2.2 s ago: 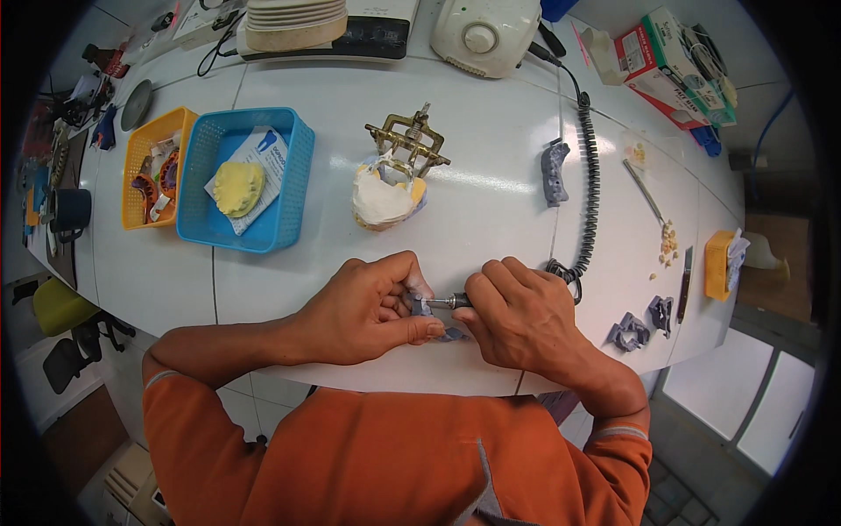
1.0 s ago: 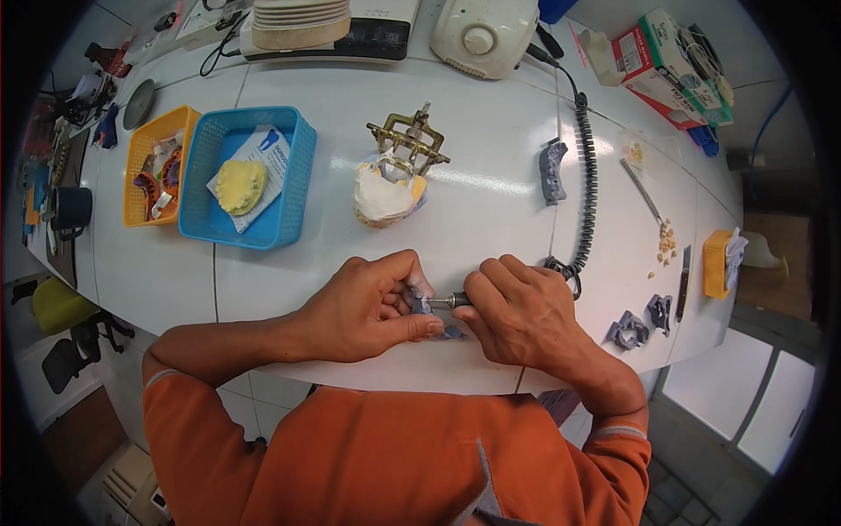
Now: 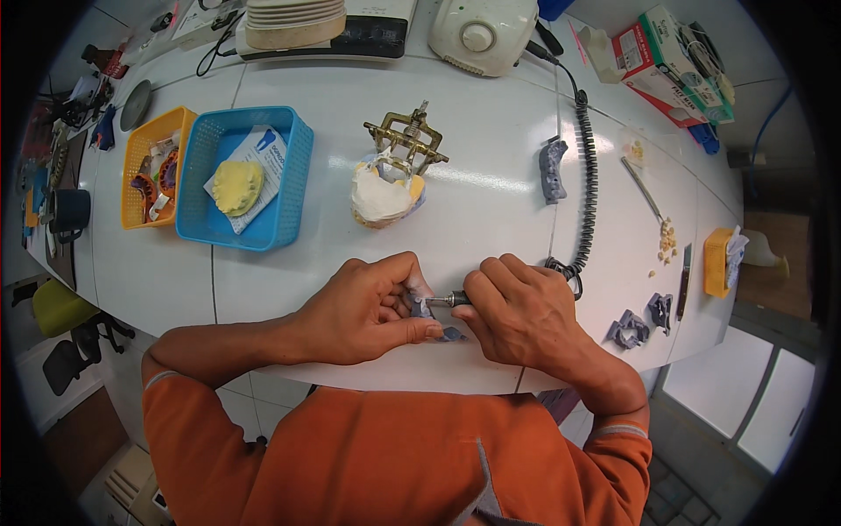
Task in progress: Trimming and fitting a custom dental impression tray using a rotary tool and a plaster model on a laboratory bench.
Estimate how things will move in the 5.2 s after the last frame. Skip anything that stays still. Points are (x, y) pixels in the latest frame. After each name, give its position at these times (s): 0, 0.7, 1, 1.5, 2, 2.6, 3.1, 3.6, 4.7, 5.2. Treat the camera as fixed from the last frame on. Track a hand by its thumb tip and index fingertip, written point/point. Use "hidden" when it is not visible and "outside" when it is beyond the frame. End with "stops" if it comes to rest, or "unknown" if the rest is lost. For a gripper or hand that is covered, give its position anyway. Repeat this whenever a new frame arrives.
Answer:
dark rotary handpiece with coiled cord: (459, 299) (459, 297) (459, 297) (460, 297) (459, 297) (458, 297) (459, 300) (534, 253) (586, 293) (586, 293)
grey-blue partial dental model with prepared tooth: (419, 308) (420, 304) (420, 303) (420, 304) (419, 304) (418, 305) (419, 306) (417, 295) (430, 277) (413, 261)
grey-blue opposing partial dental model: (552, 171) (552, 171) (552, 171) (552, 171) (552, 171) (552, 171) (552, 171) (552, 171) (550, 166) (540, 209)
left hand: (433, 328)/(413, 303) (433, 326)/(419, 299) (435, 326)/(419, 299) (436, 327)/(418, 301) (435, 327)/(418, 300) (432, 329)/(417, 302) (428, 328)/(416, 299) (422, 309)/(407, 271) (420, 290)/(426, 269) (414, 279)/(421, 227)

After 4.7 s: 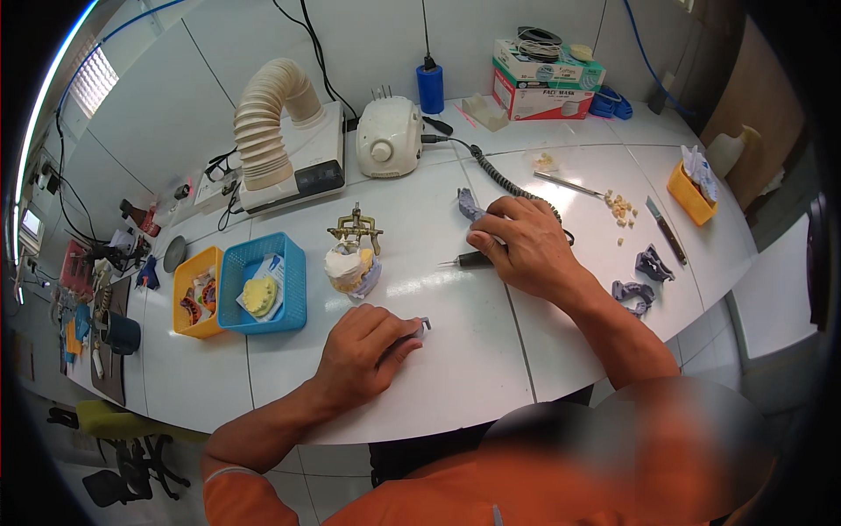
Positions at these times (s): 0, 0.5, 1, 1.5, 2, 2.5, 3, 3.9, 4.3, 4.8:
grey-blue partial dental model with prepared tooth: (415, 330) (391, 315) (401, 322) (404, 331) (405, 328) (405, 332) (405, 326) (406, 327) stops
grey-blue opposing partial dental model: (470, 206) (460, 233) (467, 277) (443, 305) (425, 321) (420, 323) (422, 316) (423, 318) stops
left hand: (412, 344)/(409, 323) (392, 325)/(391, 291) (406, 343)/(401, 312) (413, 363)/(394, 328) (415, 357)/(398, 329) (416, 359)/(402, 337) (412, 352)/(406, 336) (413, 348)/(398, 341) (411, 347)/(394, 341) (412, 349)/(412, 344)
right hand: (471, 236)/(480, 228) (475, 251)/(481, 237) (488, 258)/(467, 238) (448, 305)/(435, 271) (438, 333)/(425, 290) (434, 340)/(423, 297) (435, 334)/(422, 290) (431, 333)/(422, 288) (429, 331)/(426, 291) (435, 344)/(426, 293)

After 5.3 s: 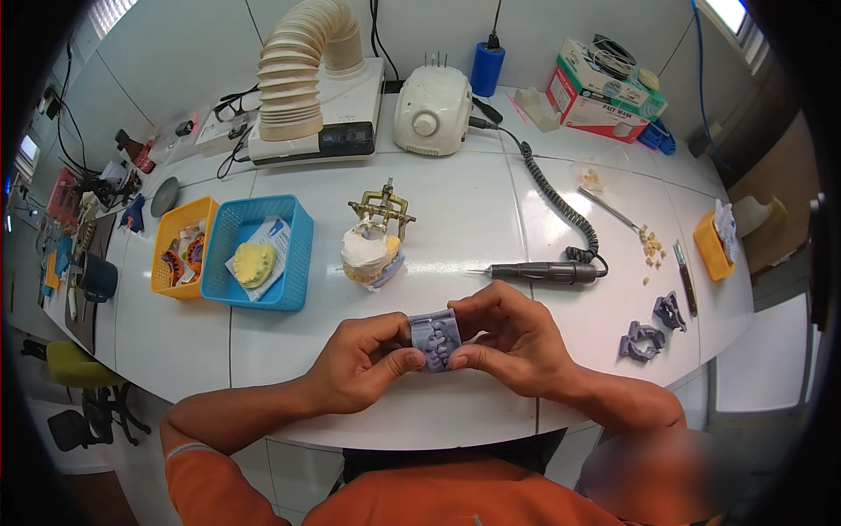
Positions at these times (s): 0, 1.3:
left hand: (423, 356)/(411, 358) (434, 377)/(430, 357)
right hand: (451, 360)/(449, 310) (443, 381)/(430, 308)

